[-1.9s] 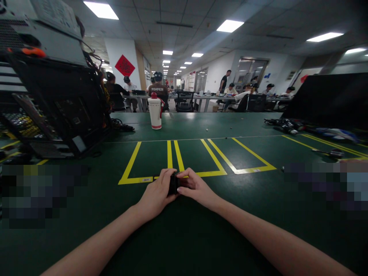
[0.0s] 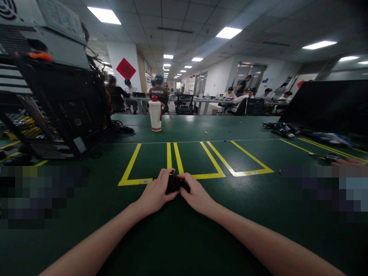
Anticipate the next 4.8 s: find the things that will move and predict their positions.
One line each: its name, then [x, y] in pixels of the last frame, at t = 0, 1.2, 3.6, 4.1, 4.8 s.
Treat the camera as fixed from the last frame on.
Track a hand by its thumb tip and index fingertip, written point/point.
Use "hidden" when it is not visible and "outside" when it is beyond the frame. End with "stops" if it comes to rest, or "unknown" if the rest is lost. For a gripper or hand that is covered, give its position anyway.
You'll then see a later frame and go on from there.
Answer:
small black round device: [174, 183] [165, 206] hidden hidden [124, 249]
left hand: [176, 191]/[174, 172] [169, 222]/[169, 192] unknown
right hand: [182, 189]/[176, 180] [182, 215]/[176, 198] [180, 204]/[178, 204] [179, 209]/[176, 210] [174, 210]/[171, 210]

